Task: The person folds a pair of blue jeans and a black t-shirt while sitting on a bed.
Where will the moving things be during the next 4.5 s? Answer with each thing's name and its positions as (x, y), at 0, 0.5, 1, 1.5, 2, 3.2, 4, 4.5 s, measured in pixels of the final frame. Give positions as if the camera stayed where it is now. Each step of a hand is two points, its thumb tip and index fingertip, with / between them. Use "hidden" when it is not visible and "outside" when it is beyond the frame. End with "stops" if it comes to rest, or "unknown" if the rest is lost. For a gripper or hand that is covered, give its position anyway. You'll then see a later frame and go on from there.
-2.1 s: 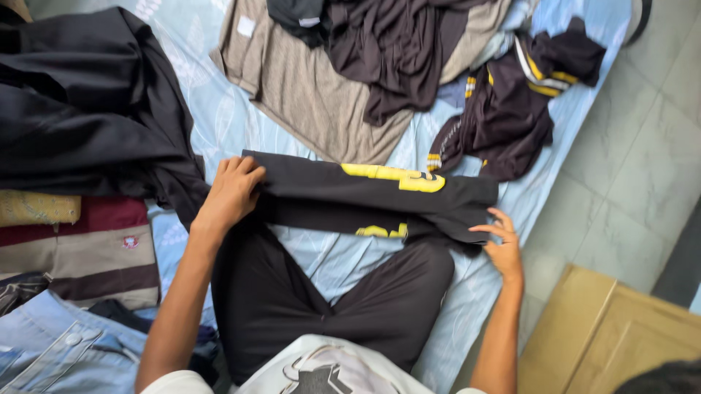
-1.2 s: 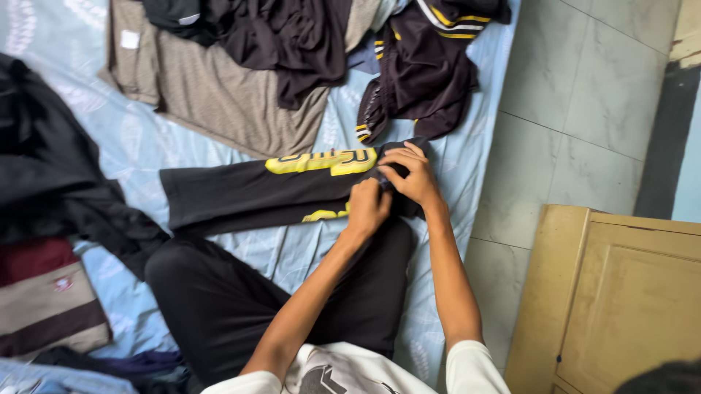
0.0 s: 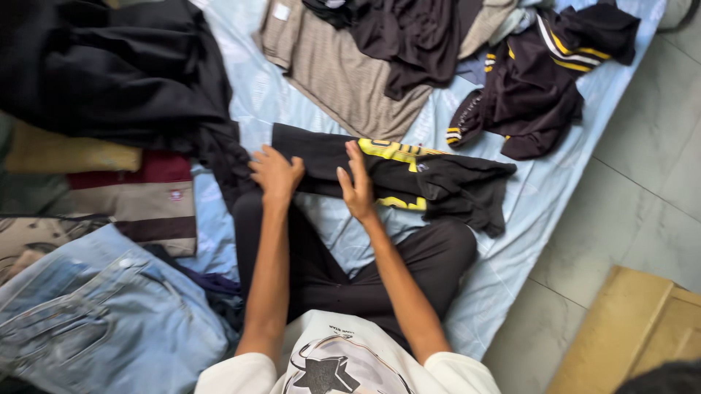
black t-shirt with yellow print: (386, 177) (416, 179) (411, 181) (344, 173) (360, 170) (393, 154) (387, 170) (202, 169)
left hand: (294, 160)/(260, 146) (369, 179)/(361, 152) (353, 168)/(339, 161) (290, 180)/(284, 173) (343, 170)/(315, 154) (400, 203)/(425, 177) (365, 182)/(357, 181) (181, 215)/(165, 197)
right hand: (340, 168)/(350, 144) (401, 158)/(377, 143) (421, 183)/(428, 170) (312, 191)/(318, 172) (395, 181)/(409, 168) (464, 174)/(431, 170) (404, 176)/(414, 162) (224, 158)/(238, 135)

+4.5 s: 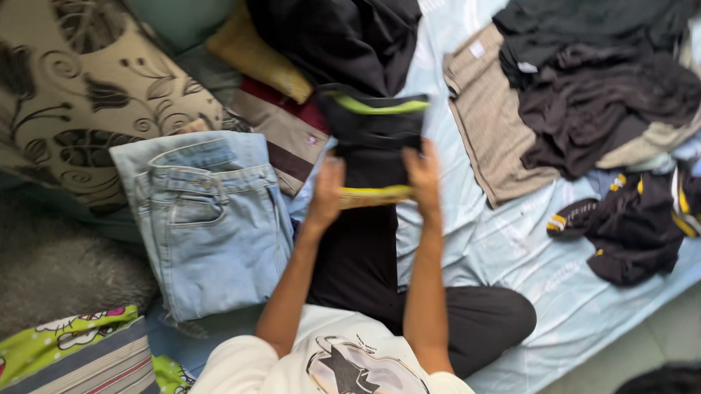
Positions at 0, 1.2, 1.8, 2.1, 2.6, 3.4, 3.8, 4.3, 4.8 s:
black t-shirt with yellow print: (375, 148) (306, 152) stops
taupe grey shirt: (487, 126) (492, 133) (474, 210) (450, 219) (457, 215) (552, 252) stops
dark maroon shirt: (597, 107) (597, 107) (597, 107) (597, 107) (527, 218) (479, 234) (503, 277) (481, 280) (471, 274)
left hand: (340, 174)/(339, 153) (362, 185)/(363, 168) (444, 224)/(431, 210) (427, 249)/(414, 222) (424, 242)/(429, 230) (460, 271)/(452, 263) (403, 220)/(405, 231) (467, 320)/(458, 316) (465, 320)/(449, 285)
right hand: (408, 153)/(422, 140) (504, 196)/(503, 208) (428, 295)/(429, 303) (463, 267)/(461, 277) (530, 329)/(533, 317) (501, 242)/(506, 257) (540, 341)/(533, 336) (479, 364)/(486, 374) (495, 325)/(489, 318)

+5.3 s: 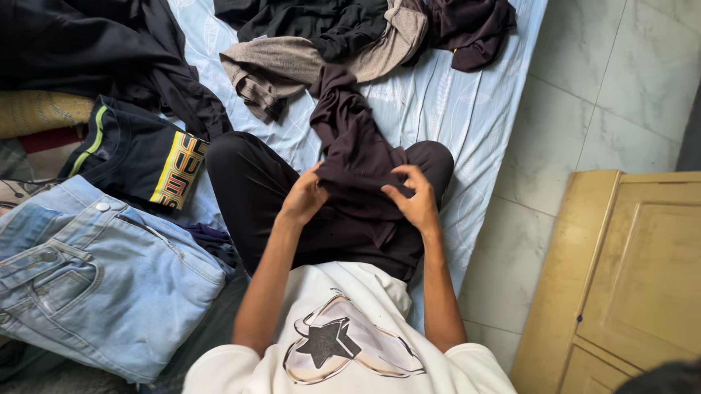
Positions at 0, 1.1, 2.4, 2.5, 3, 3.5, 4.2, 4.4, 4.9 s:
dark maroon shirt: (356, 159) (329, 156) (370, 164) (362, 162) (325, 146) (357, 151) (368, 142) (359, 148) (340, 132)
left hand: (320, 176)/(331, 166) (343, 153)/(342, 144) (301, 140)/(323, 127) (289, 126)/(297, 112) (347, 163)/(332, 161) (295, 148)/(293, 137) (342, 153)/(338, 157) (266, 129)/(272, 136) (330, 149)/(310, 140)
right hand: (395, 182)/(400, 174) (354, 171)/(358, 153) (474, 128)/(464, 128) (440, 132)/(441, 136) (348, 133)/(347, 125) (420, 130)/(415, 122) (375, 121)/(372, 119) (457, 105)/(454, 102) (352, 142)/(361, 120)

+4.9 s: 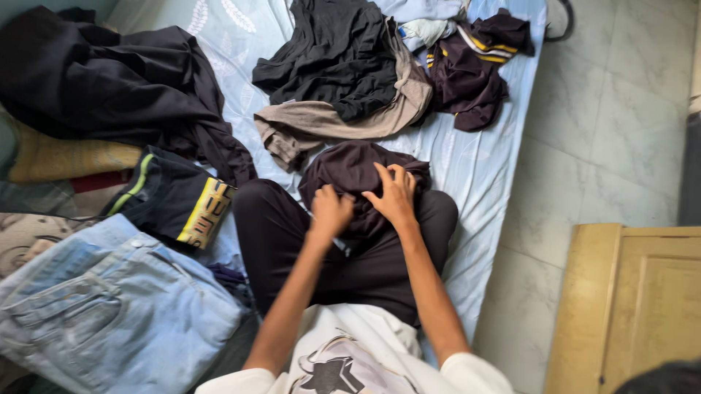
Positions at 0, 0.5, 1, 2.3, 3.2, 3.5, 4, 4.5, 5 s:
dark maroon shirt: (359, 181) (388, 177) (339, 170) (423, 174) (361, 203) (350, 203) (407, 190) (357, 191) (367, 182)
left hand: (350, 195)/(332, 187) (266, 174)/(269, 175) (346, 195)/(326, 176) (320, 150)/(325, 146) (363, 234)/(363, 228) (420, 287)/(410, 269) (265, 169)/(283, 168) (266, 145)/(263, 155) (333, 178)/(329, 190)
right hand: (371, 189)/(378, 169) (489, 144)/(478, 148) (364, 202)/(374, 178) (568, 157)/(565, 139) (418, 187)/(436, 183) (393, 162)/(399, 143) (549, 177)/(563, 158) (439, 190)/(447, 189) (494, 194)/(494, 198)

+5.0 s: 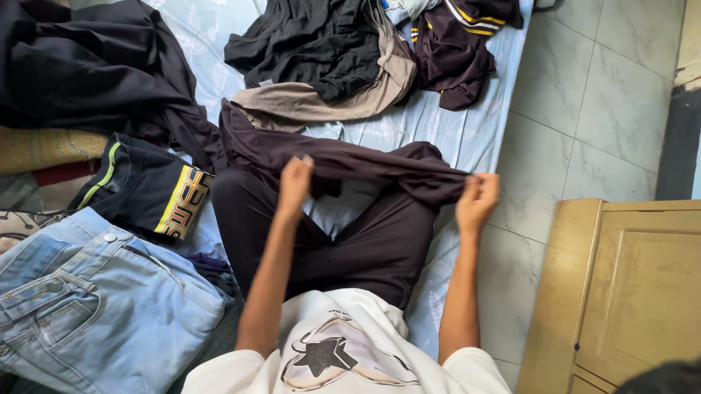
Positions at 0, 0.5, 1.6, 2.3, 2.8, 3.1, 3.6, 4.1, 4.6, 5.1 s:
dark maroon shirt: (345, 164) (356, 154) (368, 151) (360, 173) (364, 174) (370, 173) (371, 174) (382, 182) (382, 177) (369, 179)
left hand: (310, 160)/(306, 173) (235, 100)/(228, 106) (434, 176)/(431, 170) (436, 224)/(435, 220) (417, 230)/(412, 211) (418, 236)/(422, 226) (437, 217)/(435, 220) (417, 225)/(422, 191) (406, 211)/(408, 189) (402, 204)/(400, 199)
right hand: (473, 175)/(474, 178) (505, 114)/(507, 116) (457, 185)/(447, 176) (453, 217)/(447, 215) (460, 221)/(447, 215) (483, 208)/(471, 215) (433, 241)/(446, 229) (519, 245)/(514, 232) (492, 233)/(502, 221) (446, 215)/(448, 217)

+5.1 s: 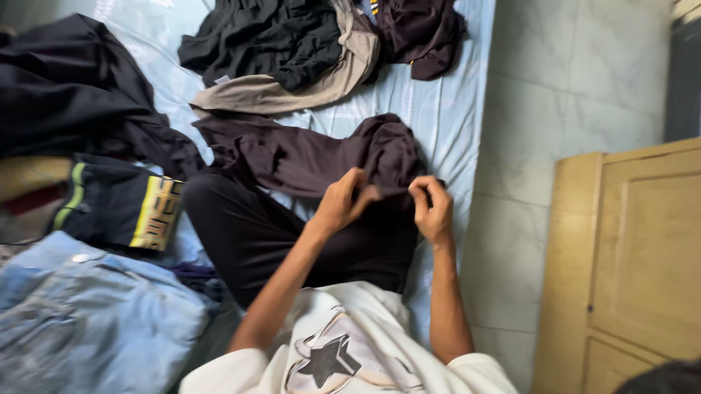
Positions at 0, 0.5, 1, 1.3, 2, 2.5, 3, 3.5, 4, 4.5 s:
dark maroon shirt: (329, 156) (372, 162) (359, 155) (352, 157) (349, 162) (341, 181) (331, 182) (333, 183) (337, 181) (326, 176)
left hand: (367, 179)/(365, 173) (259, 150)/(253, 134) (319, 128)/(308, 109) (271, 107)/(275, 110) (251, 142)/(253, 146) (269, 212)/(250, 215) (238, 200)/(224, 178) (249, 222)/(240, 188) (263, 218)/(284, 202) (221, 214)/(226, 198)
right hand: (411, 185)/(413, 187) (536, 176)/(532, 177) (476, 190)/(476, 189) (485, 190)/(485, 190) (478, 192)/(475, 193) (432, 215)/(442, 212) (444, 220)/(450, 213) (447, 214)/(452, 208) (442, 211)/(447, 206) (449, 213)/(452, 206)

